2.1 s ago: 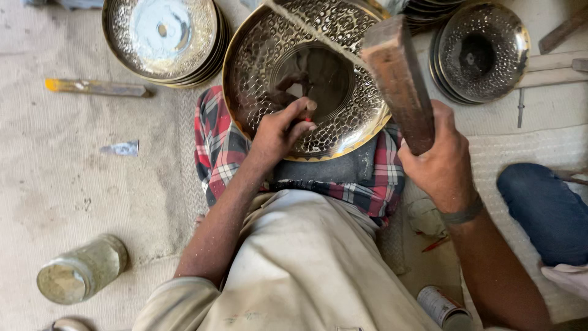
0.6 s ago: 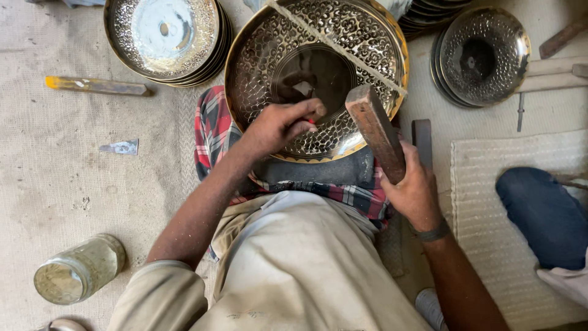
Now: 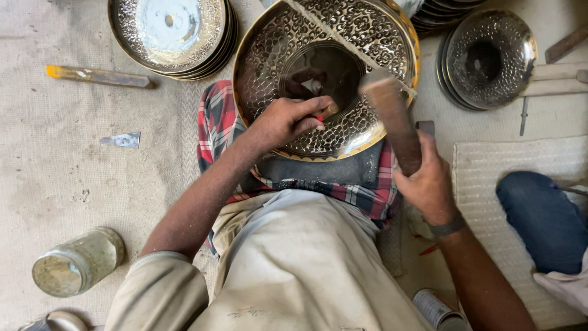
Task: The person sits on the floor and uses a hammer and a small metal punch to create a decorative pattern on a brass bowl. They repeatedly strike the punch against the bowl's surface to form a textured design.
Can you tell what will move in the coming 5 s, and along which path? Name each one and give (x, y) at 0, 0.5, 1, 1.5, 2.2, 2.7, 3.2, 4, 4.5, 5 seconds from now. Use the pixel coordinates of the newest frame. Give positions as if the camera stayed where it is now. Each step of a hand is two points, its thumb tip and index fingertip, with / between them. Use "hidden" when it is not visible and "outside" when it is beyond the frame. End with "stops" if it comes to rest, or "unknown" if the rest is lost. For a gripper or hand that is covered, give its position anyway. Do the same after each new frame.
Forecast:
wooden bar mallet: (397, 131) (387, 140) (376, 136) (381, 118) (367, 113) (380, 118) (385, 125) (389, 126) (389, 127) (389, 131)
small punch with red band: (322, 115) (317, 116) (300, 138) (298, 142) (297, 138) (299, 140) stops
left hand: (323, 129)/(331, 100) (320, 129)/(326, 105) (309, 145)/(294, 123) (308, 148)/(291, 128) (306, 147)/(290, 124) (305, 146)/(291, 125) stops
right hand: (398, 163)/(415, 128) (400, 179)/(414, 140) (397, 163)/(392, 118) (405, 136)/(375, 93) (395, 143)/(381, 91) (402, 133)/(382, 90) (408, 142)/(384, 98) (410, 146)/(388, 101) (413, 144)/(389, 103) (410, 149)/(389, 104)

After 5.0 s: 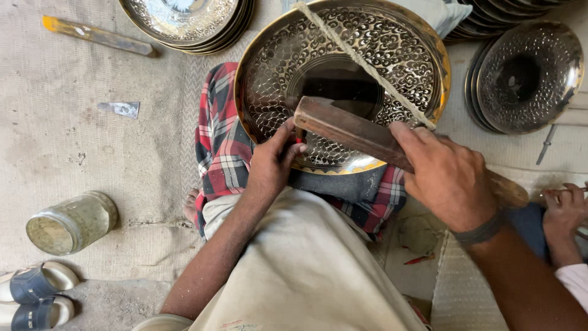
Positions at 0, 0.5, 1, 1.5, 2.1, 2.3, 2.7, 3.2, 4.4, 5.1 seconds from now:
wooden bar mallet: (390, 147) (387, 118) (390, 142) (403, 121) (419, 126) (403, 132) (390, 103) (387, 125) (400, 138) (383, 116)
small punch with red band: (300, 137) (296, 132) (297, 136) (263, 124) (287, 128) (294, 131) (302, 132) stops
left hand: (300, 146)/(294, 117) (301, 146)/(294, 117) (303, 146)/(293, 117) (270, 128)/(256, 107) (299, 138)/(284, 111) (304, 139)/(290, 114) (311, 143)/(298, 117) stops
right hand: (408, 169)/(396, 118) (400, 157)/(410, 104) (415, 161)/(398, 117) (398, 154)/(428, 119) (405, 159)/(437, 125) (382, 186)/(412, 133) (391, 147)/(411, 84) (413, 150)/(387, 98) (425, 151)/(388, 107) (415, 148)/(392, 96)

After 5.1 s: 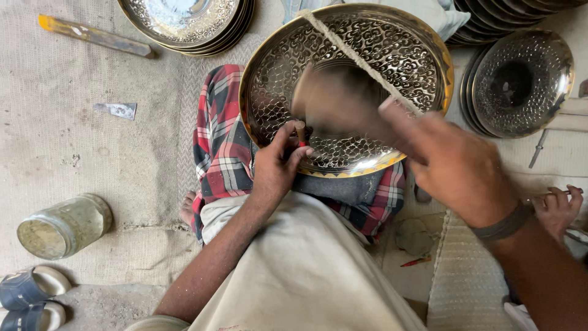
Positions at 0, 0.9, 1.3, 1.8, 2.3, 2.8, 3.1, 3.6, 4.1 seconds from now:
wooden bar mallet: (386, 124) (397, 140) (387, 132) (391, 145) (380, 130) (373, 123) (387, 147) (378, 138) (385, 115)
right hand: (416, 157)/(396, 105) (419, 161)/(393, 112) (407, 166)/(399, 111) (411, 179)/(404, 121) (391, 169)/(398, 110) (393, 168)/(393, 103) (406, 170)/(374, 122) (414, 177)/(389, 116) (399, 155)/(405, 89)

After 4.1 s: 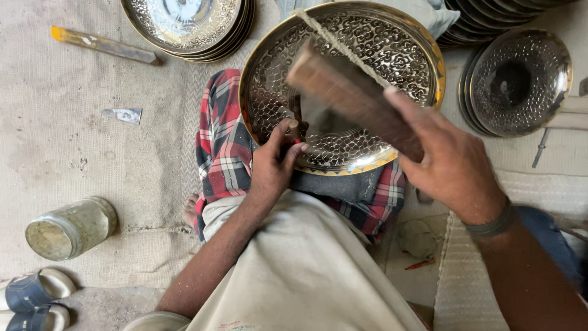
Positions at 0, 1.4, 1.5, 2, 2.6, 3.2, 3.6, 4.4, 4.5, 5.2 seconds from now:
wooden bar mallet: (377, 115) (376, 99) (386, 140) (378, 119) (373, 133) (395, 145) (391, 126) (398, 143) (418, 106) (395, 148)
small punch with red band: (296, 136) (298, 135) (298, 137) (298, 138) (299, 138) (301, 138) (302, 136) (309, 134) stops
left hand: (303, 147)/(292, 121) (305, 146)/(295, 123) (304, 147)/(294, 120) (305, 148)/(296, 123) (305, 147)/(294, 122) (305, 147)/(298, 121) (307, 147)/(304, 122) (312, 147)/(306, 120) (313, 148)/(306, 121) (313, 143)/(307, 115)
right hand: (392, 153)/(394, 88) (390, 149)/(393, 85) (415, 161)/(382, 119) (408, 153)/(386, 98) (393, 165)/(378, 107) (403, 170)/(387, 111) (411, 167)/(411, 105) (416, 171)/(402, 121) (409, 157)/(439, 92) (410, 169)/(395, 117)

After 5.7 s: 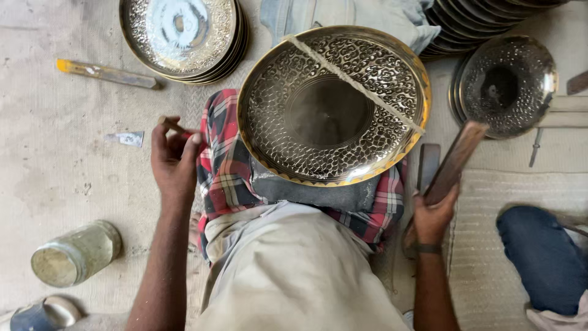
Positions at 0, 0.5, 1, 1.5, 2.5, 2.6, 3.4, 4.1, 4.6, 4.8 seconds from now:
wooden bar mallet: (446, 179) hidden hidden hidden (398, 218) (383, 214) (370, 197) (368, 195) (364, 195) (369, 198)
small punch with red band: (181, 132) (212, 129) hidden hidden (314, 152) (319, 155) stops
large patterned brass bowl: (332, 108) (332, 108) (305, 109) (300, 101) (303, 108) stops
left hand: (197, 134)/(176, 115) (224, 131)/(215, 116) (232, 96)/(224, 83) (223, 88)/(216, 82) (303, 167)/(325, 142) (308, 168)/(330, 145) stops
right hand: (416, 190)/(456, 175) (403, 167)/(408, 155) (376, 147)/(380, 141) (363, 147)/(371, 144) (373, 236)/(402, 217) (364, 234)/(396, 209) (371, 223)/(396, 191) (368, 222)/(395, 191) (369, 226)/(394, 190) (374, 226)/(395, 193)

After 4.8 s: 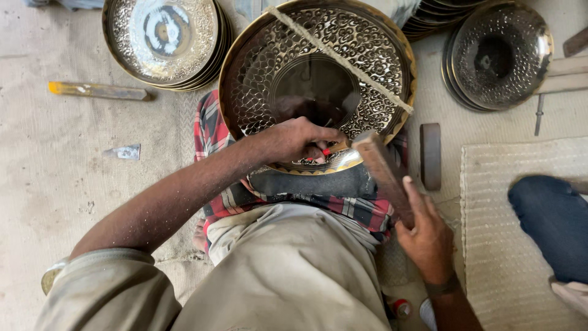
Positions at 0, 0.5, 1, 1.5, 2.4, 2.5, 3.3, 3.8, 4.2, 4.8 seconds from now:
wooden bar mallet: (390, 187) (409, 175) (421, 172) (415, 178) (416, 169) (413, 170) (393, 174) (395, 169) (392, 166) (413, 176)
small punch with red band: (334, 149) (334, 142) (333, 142) (333, 141) (334, 138) (334, 137) (334, 138) (337, 134) stops
left hand: (322, 160)/(344, 139) (327, 158)/(345, 130) (323, 155)/(342, 130) (326, 152)/(346, 129) (327, 152)/(344, 124) (327, 151)/(345, 124) (327, 150)/(347, 124) (329, 150)/(347, 122) (330, 148)/(351, 123) (330, 146)/(354, 124)
right hand: (399, 216)/(417, 176) (399, 204)/(436, 165) (395, 206)/(417, 166) (399, 207)/(424, 164) (398, 201)/(416, 162) (400, 199)/(433, 160) (401, 204)/(416, 163) (409, 201)/(433, 162) (400, 198)/(432, 164) (399, 199)/(433, 163)

